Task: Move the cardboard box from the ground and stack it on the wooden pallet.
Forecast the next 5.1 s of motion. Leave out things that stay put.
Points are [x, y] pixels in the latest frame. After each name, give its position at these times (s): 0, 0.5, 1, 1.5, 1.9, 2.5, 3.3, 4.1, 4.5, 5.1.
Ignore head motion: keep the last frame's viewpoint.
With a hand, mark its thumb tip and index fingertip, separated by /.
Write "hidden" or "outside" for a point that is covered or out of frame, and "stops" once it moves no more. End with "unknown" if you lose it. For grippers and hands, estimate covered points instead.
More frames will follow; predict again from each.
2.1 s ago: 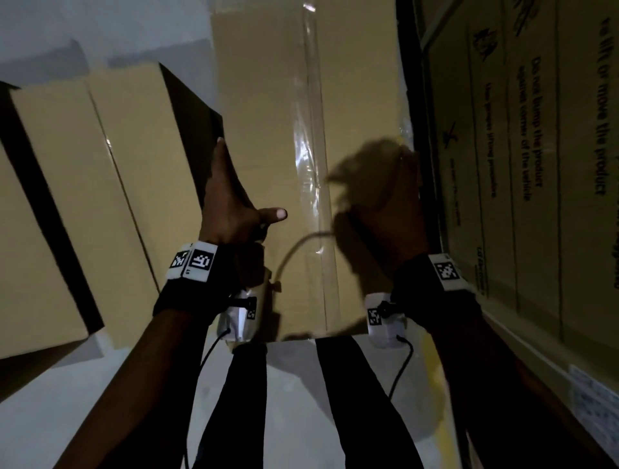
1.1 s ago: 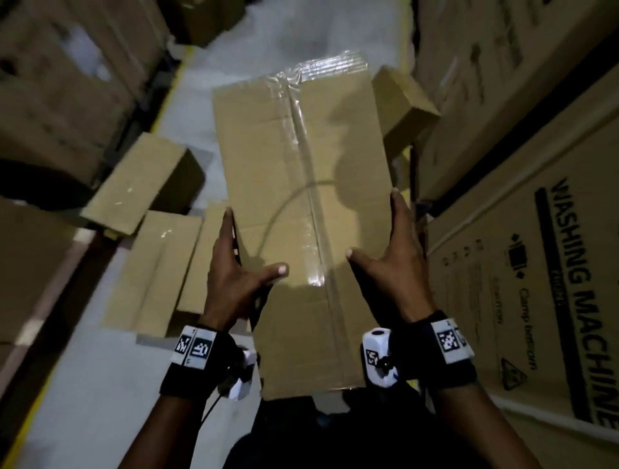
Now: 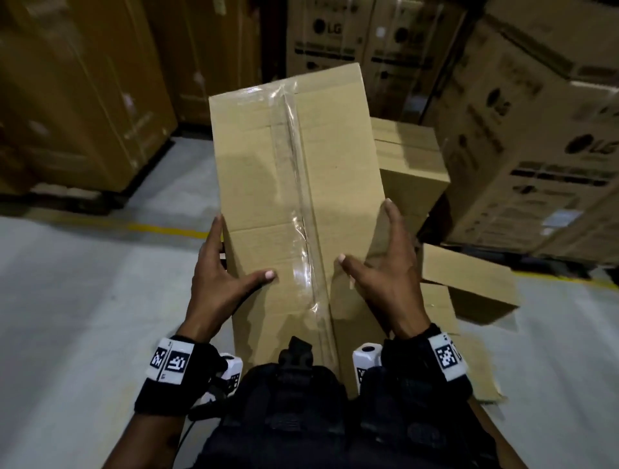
long taped cardboard box: [300, 227] [197, 129] [167, 49] [159, 28] [171, 13] [202, 4] [278, 25] [321, 77] [323, 83] [322, 71]
left hand: [276, 274]/[219, 213] [185, 172]/[140, 131] [167, 102]/[118, 73] [156, 66]/[119, 47] [164, 39]/[144, 20] [193, 19]/[182, 6] [271, 33]/[281, 24] [316, 85]/[327, 82] [314, 94]/[325, 90] [287, 94]/[305, 95]
right hand: [345, 258]/[393, 199] [237, 162]/[274, 122] [204, 80]/[221, 49] [188, 54]/[202, 27] [189, 32]/[210, 15] [218, 24]/[234, 12] [277, 38]/[291, 29] [315, 93]/[328, 98] [314, 99]/[326, 107] [288, 97]/[305, 106]

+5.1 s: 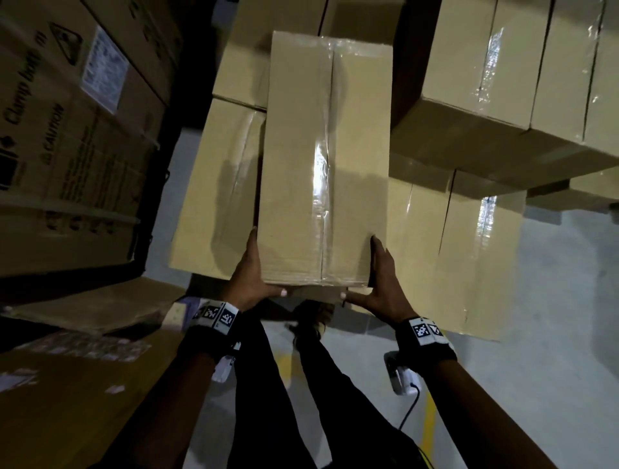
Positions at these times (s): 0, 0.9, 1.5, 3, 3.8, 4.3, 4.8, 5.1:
long taped cardboard box: [326, 160] [354, 55] [371, 5] outside [379, 3] stops
left hand: [290, 294]/[255, 227] [292, 142]/[270, 110] [307, 86]/[289, 57] [338, 86]/[306, 42] [334, 174]/[327, 129] [578, 321]/outside unknown
right hand: [341, 292]/[375, 238] [369, 171]/[380, 144] [385, 114]/[397, 86] [409, 104]/[415, 76] [384, 180]/[406, 150] outside outside outside

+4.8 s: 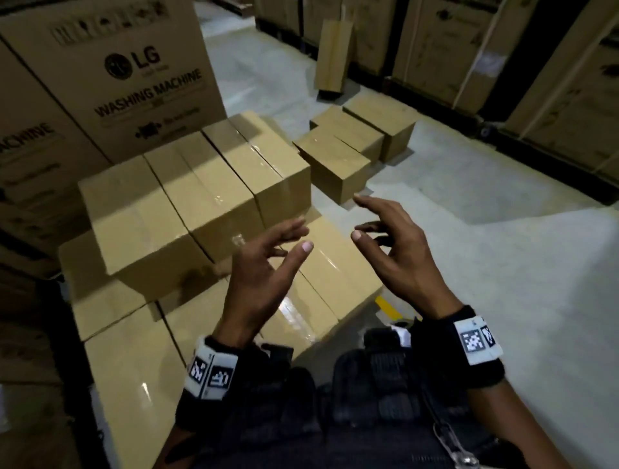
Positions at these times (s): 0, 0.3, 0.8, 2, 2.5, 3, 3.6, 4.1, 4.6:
left hand: [307, 243]/[302, 215] [390, 186]/[389, 162] [474, 102]/[475, 86] [483, 42]/[478, 37] [455, 10]/[454, 6] [428, 16]/[424, 16] [417, 90]/[412, 96] unknown
right hand: [354, 232]/[353, 198] [442, 198]/[445, 169] [533, 112]/[541, 88] [513, 39]/[512, 27] [484, 6]/outside [451, 10]/[448, 3] [419, 86]/[415, 88] unknown

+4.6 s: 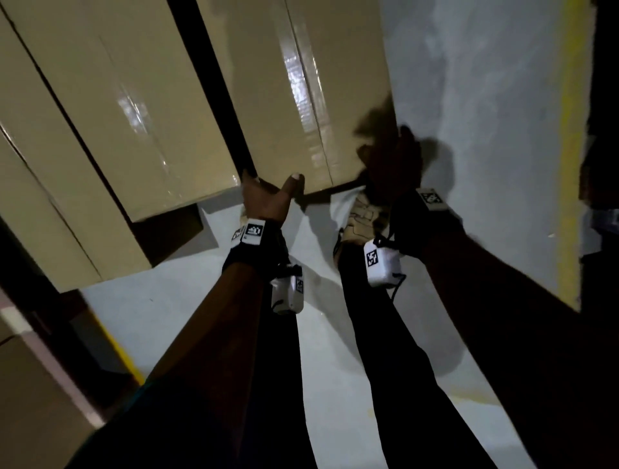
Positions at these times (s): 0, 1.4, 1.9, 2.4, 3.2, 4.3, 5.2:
long taped cardboard box: [302, 82] [317, 111] [321, 118] [318, 58] hidden hidden outside
left hand: [299, 172]/[256, 167] [282, 144]/[244, 145] [295, 160]/[228, 105] [227, 193]/[29, 21] unknown

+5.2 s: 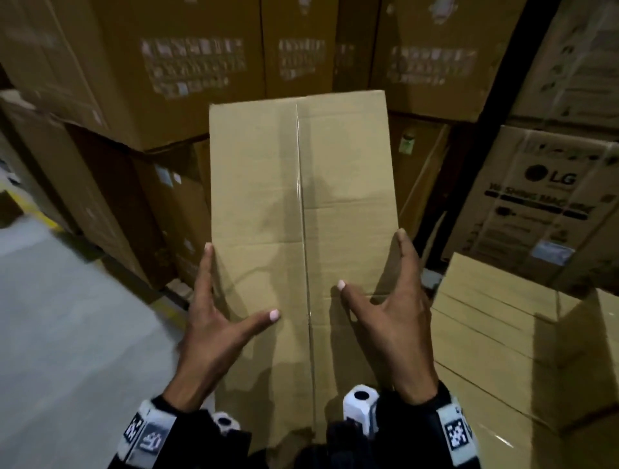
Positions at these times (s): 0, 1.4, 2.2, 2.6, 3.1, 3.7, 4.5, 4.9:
long taped cardboard box: [306, 266] [452, 173] [507, 205] [504, 219] [519, 247] [541, 270] [563, 263] [592, 268]
left hand: [280, 314]/[206, 239] [426, 163]/[418, 138] [492, 178]/[499, 167] [500, 195]/[506, 188] [516, 225]/[522, 220] [524, 248]/[531, 243] [497, 242]/[516, 240] [527, 243]/[558, 236]
right hand: [342, 281]/[410, 226] [456, 172]/[500, 158] [506, 190]/[543, 189] [513, 210]/[549, 214] [528, 243]/[560, 254] [531, 263]/[559, 276] [501, 251]/[529, 265] [527, 254]/[555, 268]

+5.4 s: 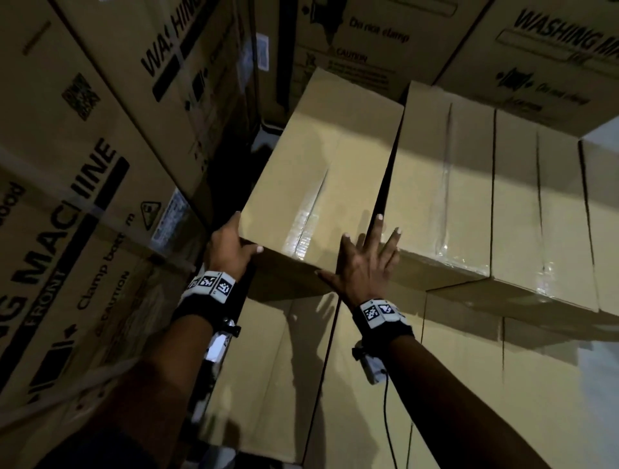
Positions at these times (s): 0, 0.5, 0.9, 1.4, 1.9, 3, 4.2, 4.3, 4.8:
long taped cardboard box: [324, 174] [336, 154] [336, 153] [332, 155] [338, 160] [338, 160] hidden hidden hidden
left hand: [261, 252]/[246, 221] [284, 227]/[267, 201] [280, 223]/[260, 191] [295, 250]/[269, 208] [368, 402]/[355, 358] unknown
right hand: [318, 274]/[346, 237] [343, 247]/[369, 215] [354, 250]/[369, 216] [364, 251]/[370, 220] [421, 409]/[445, 356] unknown

